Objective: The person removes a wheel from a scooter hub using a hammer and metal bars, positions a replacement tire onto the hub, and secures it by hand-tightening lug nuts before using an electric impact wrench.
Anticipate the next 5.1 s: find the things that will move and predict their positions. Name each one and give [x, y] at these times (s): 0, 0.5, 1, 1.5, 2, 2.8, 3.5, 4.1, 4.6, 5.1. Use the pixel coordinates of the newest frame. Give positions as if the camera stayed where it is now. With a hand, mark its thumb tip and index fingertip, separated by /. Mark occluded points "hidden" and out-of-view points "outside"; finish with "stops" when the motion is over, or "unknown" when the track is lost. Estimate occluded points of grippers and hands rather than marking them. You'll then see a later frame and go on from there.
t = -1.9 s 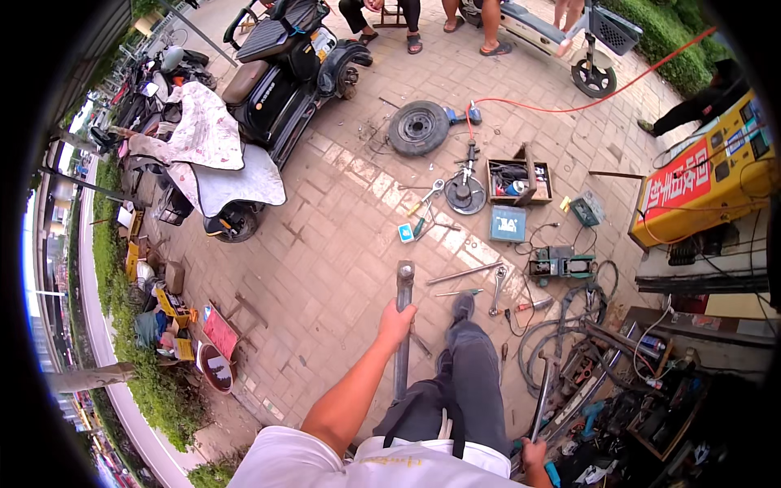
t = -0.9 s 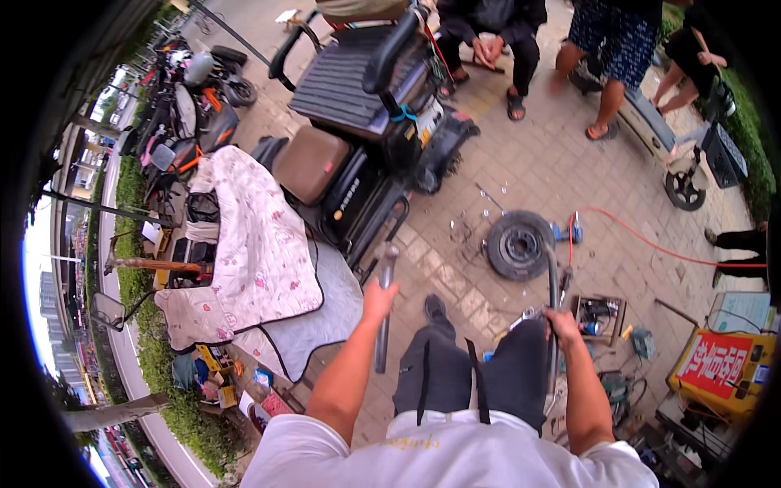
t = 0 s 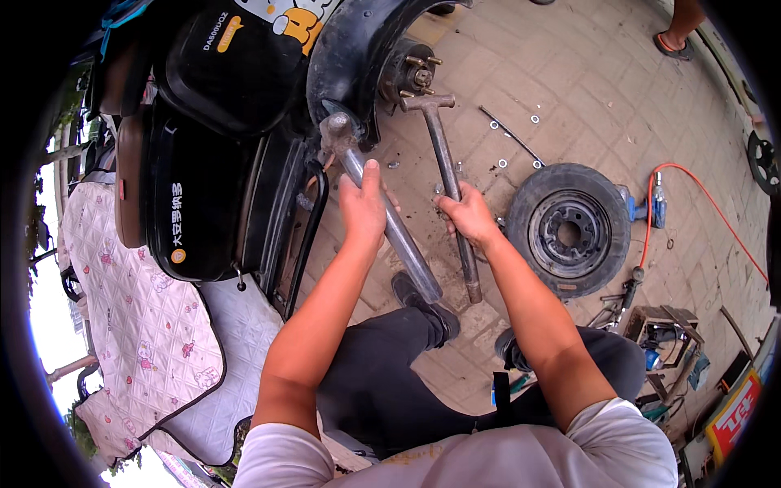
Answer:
ball-peen hammer with thick steel pipe handle: [383, 210] [380, 204] [360, 203] [370, 200] [359, 232] [352, 237] [355, 235] [360, 231] [361, 222] [364, 217]
claw hammer with rusty metal handle: [453, 195] [414, 196] [418, 190] [418, 195] [425, 195] [438, 180] [487, 150] [491, 148] [471, 156] [447, 181]
left hand: [371, 160]/[371, 177] [356, 151]/[361, 165] [329, 153]/[338, 162] [337, 149]/[346, 162] [331, 175]/[338, 190] [324, 188]/[334, 197] [324, 179]/[335, 193] [326, 174]/[338, 181] [328, 168]/[340, 179] [331, 169]/[343, 174]
right hand: [437, 199]/[445, 197] [401, 202]/[405, 200] [413, 205]/[414, 194] [408, 200]/[410, 189] [418, 207]/[420, 203] [423, 178]/[430, 175] [479, 127]/[481, 135] [474, 128]/[479, 131] [458, 142]/[463, 141] [432, 176]/[438, 172]

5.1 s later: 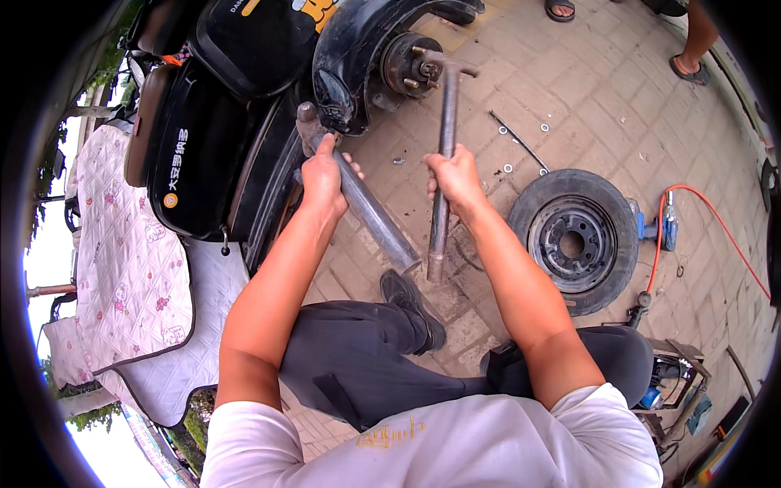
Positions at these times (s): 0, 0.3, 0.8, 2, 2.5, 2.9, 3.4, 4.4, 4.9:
ball-peen hammer with thick steel pipe handle: [355, 192] [344, 209] [336, 212] [350, 189] [357, 183] [359, 188] [347, 184] [359, 181] [357, 163]
claw hammer with rusty metal handle: [444, 167] [393, 215] [444, 186] [470, 171] [437, 187] [446, 205] [459, 200] [421, 163] [501, 130]
left hand: [329, 138]/[341, 146] [317, 149]/[329, 165] [313, 157]/[322, 172] [333, 132]/[339, 147] [346, 127]/[351, 144] [347, 126]/[353, 148] [336, 130]/[339, 147] [340, 128]/[344, 142] [333, 108]/[342, 125]
right hand: [429, 159]/[437, 158] [393, 204]/[399, 203] [436, 168]/[438, 171] [458, 155]/[463, 156] [421, 188]/[429, 186] [443, 183]/[442, 186] [448, 182]/[451, 185] [414, 157]/[421, 152] [493, 111]/[492, 114]

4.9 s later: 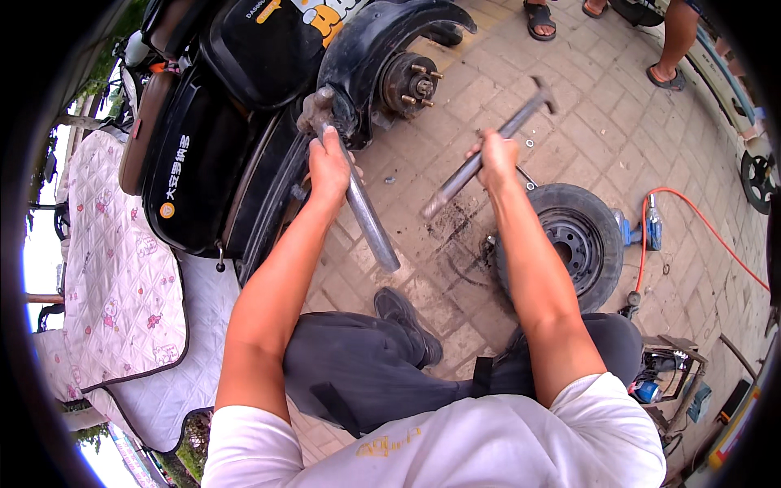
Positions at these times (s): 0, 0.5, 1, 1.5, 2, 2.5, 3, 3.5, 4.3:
ball-peen hammer with thick steel pipe handle: [354, 183] [353, 183] [351, 192] [358, 197] [352, 202] [347, 204] [347, 217] [348, 205] [341, 204]
claw hammer with rusty metal handle: [488, 149] [511, 148] [483, 155] [441, 179] [422, 214] [510, 152] [474, 209] [417, 213] [426, 217]
left hand: [331, 129]/[338, 146] [325, 127]/[335, 143] [323, 138]/[337, 155] [335, 133]/[344, 150] [329, 148]/[339, 165] [338, 155]/[338, 163] [363, 207]/[359, 214] [357, 185]/[356, 203] [322, 180]/[348, 203]
right hand: [481, 131]/[480, 134] [505, 124]/[506, 131] [470, 137]/[476, 138] [429, 169]/[436, 167] [409, 221]/[416, 217] [515, 121]/[500, 141] [454, 205]/[462, 215] [400, 229]/[409, 227] [419, 231]/[425, 232]

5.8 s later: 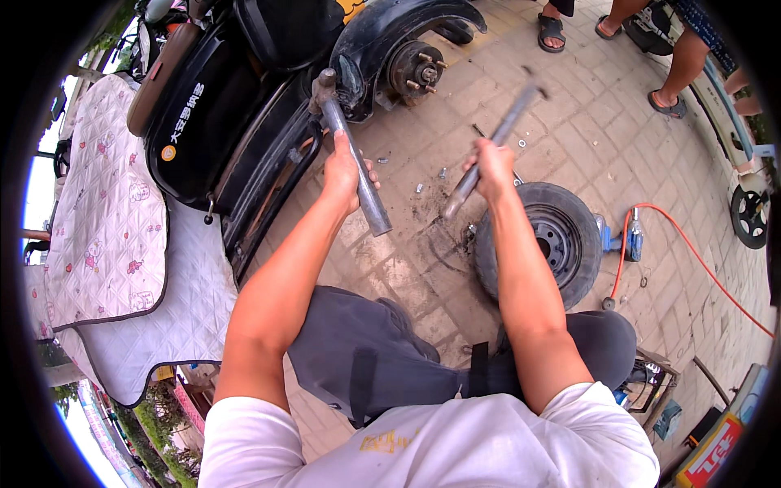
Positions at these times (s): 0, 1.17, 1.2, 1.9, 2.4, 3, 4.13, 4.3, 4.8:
claw hammer with rusty metal handle: [492, 146] [414, 162] [411, 165] [427, 183] [448, 153] [422, 177] [419, 167] [477, 137] [422, 168]
right hand: [476, 140]/[476, 146] [399, 180]/[408, 180] [394, 178]/[403, 179] [417, 200]/[421, 204] [433, 166]/[441, 168] [413, 197]/[416, 192] [408, 185]/[416, 180] [458, 141]/[466, 145] [409, 188]/[417, 184]

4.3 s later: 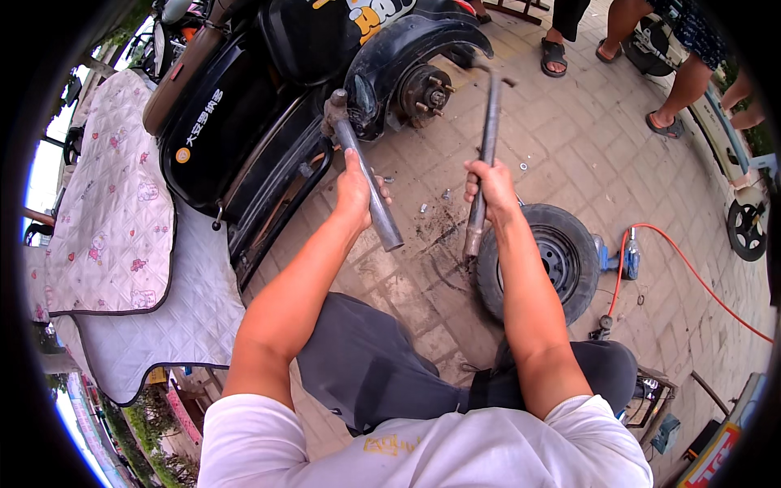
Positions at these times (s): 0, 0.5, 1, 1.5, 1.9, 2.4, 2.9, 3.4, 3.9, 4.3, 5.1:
claw hammer with rusty metal handle: [486, 160] [433, 188] [542, 154] [433, 184] [564, 167] [436, 186] [546, 181] [432, 193] [424, 209] [440, 185] [421, 183]
right hand: [468, 163]/[475, 167] [420, 206]/[427, 203] [531, 138]/[533, 144] [419, 200]/[426, 199] [548, 150]/[550, 156] [419, 200]/[427, 200] [533, 164]/[534, 170] [420, 202]/[427, 201] [422, 213]/[428, 214] [425, 197]/[432, 196] [407, 195]/[414, 195]

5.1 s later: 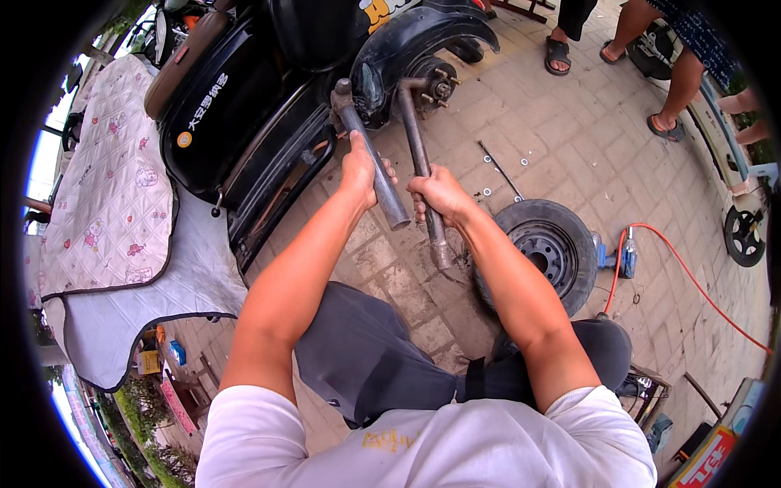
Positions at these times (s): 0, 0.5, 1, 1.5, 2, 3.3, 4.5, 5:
ball-peen hammer with thick steel pipe handle: [370, 156] [377, 153] [367, 153] [353, 153] [369, 156] [360, 161] [342, 167] [340, 166]
claw hammer with rusty metal handle: [423, 172] [538, 152] [442, 160] [442, 186] [517, 139] [429, 204] [387, 188] [403, 193]
left hand: [353, 131]/[377, 153] [358, 128]/[382, 149] [350, 129]/[375, 151] [331, 133]/[359, 150] [351, 131]/[376, 153] [342, 135]/[366, 158] [335, 140]/[349, 169] [332, 140]/[348, 167]
right hand: [409, 183]/[416, 183] [526, 136]/[527, 141] [428, 172]/[435, 172] [427, 198]/[434, 200] [504, 135]/[506, 140] [417, 201]/[420, 205] [371, 206]/[377, 205] [390, 200]/[395, 208]

